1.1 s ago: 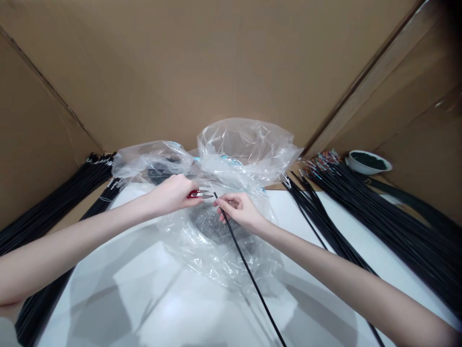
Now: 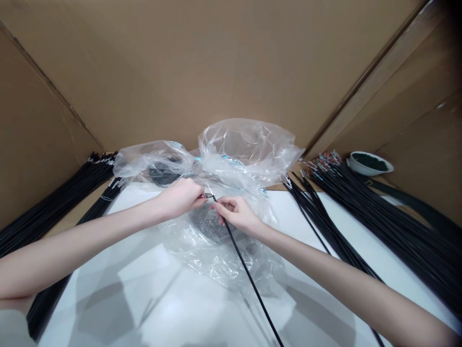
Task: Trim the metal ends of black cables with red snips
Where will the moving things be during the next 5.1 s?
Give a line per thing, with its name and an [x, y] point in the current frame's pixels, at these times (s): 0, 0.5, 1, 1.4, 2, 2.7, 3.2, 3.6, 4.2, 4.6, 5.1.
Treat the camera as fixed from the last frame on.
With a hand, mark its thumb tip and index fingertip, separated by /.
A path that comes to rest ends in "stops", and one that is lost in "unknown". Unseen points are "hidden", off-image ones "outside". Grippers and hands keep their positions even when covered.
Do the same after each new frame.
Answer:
black cable with metal ends: [246, 269] [245, 269] [246, 269] [252, 269] [252, 267] [254, 269] [259, 269] [257, 269] stops
right hand: [212, 206]/[214, 213] [211, 207]/[218, 208] [210, 207]/[218, 209] [215, 203]/[218, 207] [216, 202]/[213, 208] [213, 204]/[214, 210] [215, 204]/[219, 208] stops

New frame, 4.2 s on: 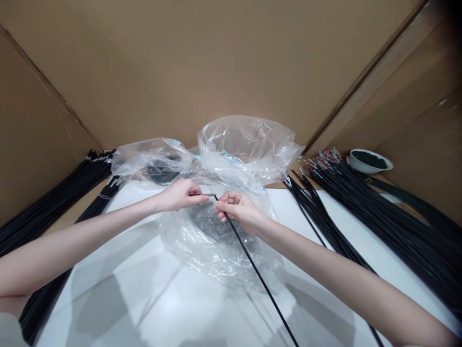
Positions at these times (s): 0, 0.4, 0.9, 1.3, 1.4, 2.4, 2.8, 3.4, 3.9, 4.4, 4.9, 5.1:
black cable with metal ends: [256, 268] [255, 268] [255, 269] [250, 269] [253, 269] [257, 266] [265, 267] stops

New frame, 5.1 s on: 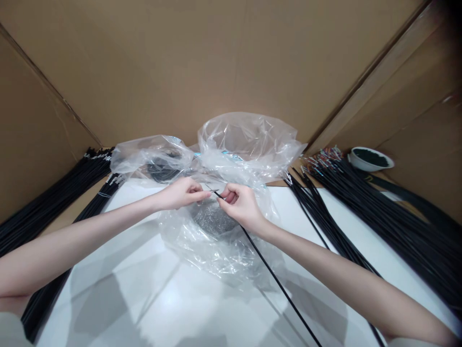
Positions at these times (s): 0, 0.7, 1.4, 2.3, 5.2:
black cable with metal ends: [269, 267] [253, 267] [248, 267] [248, 268] hidden
right hand: [218, 200]/[224, 202] [215, 199]/[220, 201] [216, 200]/[218, 203] [215, 197]/[216, 202] [175, 261]/[153, 229]

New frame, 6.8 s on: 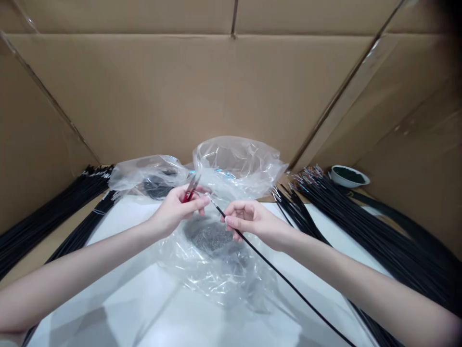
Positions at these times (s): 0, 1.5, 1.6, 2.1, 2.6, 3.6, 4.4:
red-handled snips: [191, 189] [200, 212] [198, 230] [199, 234] [201, 232] [199, 210] [197, 210]
black cable with metal ends: [280, 274] [227, 279] [228, 278] [232, 277] [235, 278] stops
left hand: [211, 201]/[208, 197] [201, 212]/[202, 213] [198, 214]/[204, 216] [201, 219]/[206, 219] [201, 217]/[204, 220] [202, 215]/[190, 217] [199, 213]/[188, 216]
right hand: [222, 220]/[225, 221] [205, 227]/[212, 226] [205, 226]/[213, 226] [204, 226]/[217, 227] [205, 226]/[219, 227] [207, 225]/[216, 227] [201, 224]/[210, 227]

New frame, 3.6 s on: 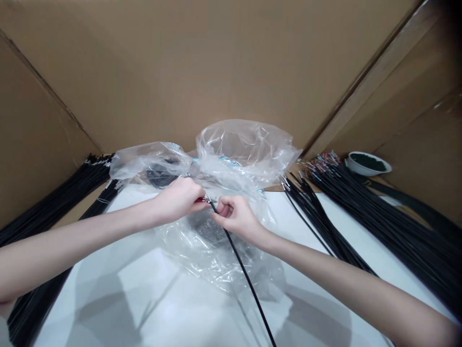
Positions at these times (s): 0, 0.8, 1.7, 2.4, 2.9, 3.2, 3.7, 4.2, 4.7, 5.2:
black cable with metal ends: [245, 273] [243, 271] [242, 270] [242, 268] [241, 269] [242, 266] [243, 267] [245, 267] [243, 264] [241, 262]
right hand: [212, 216]/[222, 218] [206, 215]/[216, 218] [208, 211]/[214, 216] [208, 208]/[214, 215] [207, 211]/[214, 219] [210, 205]/[214, 212] [209, 208]/[214, 216] [209, 207]/[212, 216] [208, 209]/[212, 219] [210, 207]/[208, 215]

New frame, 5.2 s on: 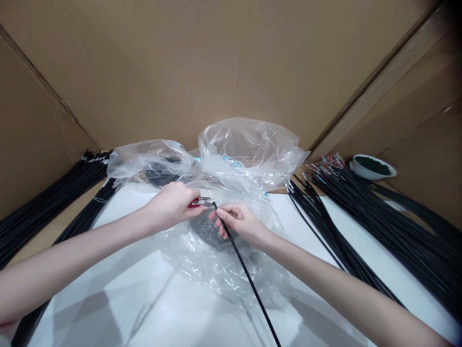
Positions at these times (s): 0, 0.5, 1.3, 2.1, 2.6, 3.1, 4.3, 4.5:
black cable with metal ends: [246, 271] [246, 271] [249, 274] [249, 271] [251, 271] [251, 271] [262, 275] [261, 274]

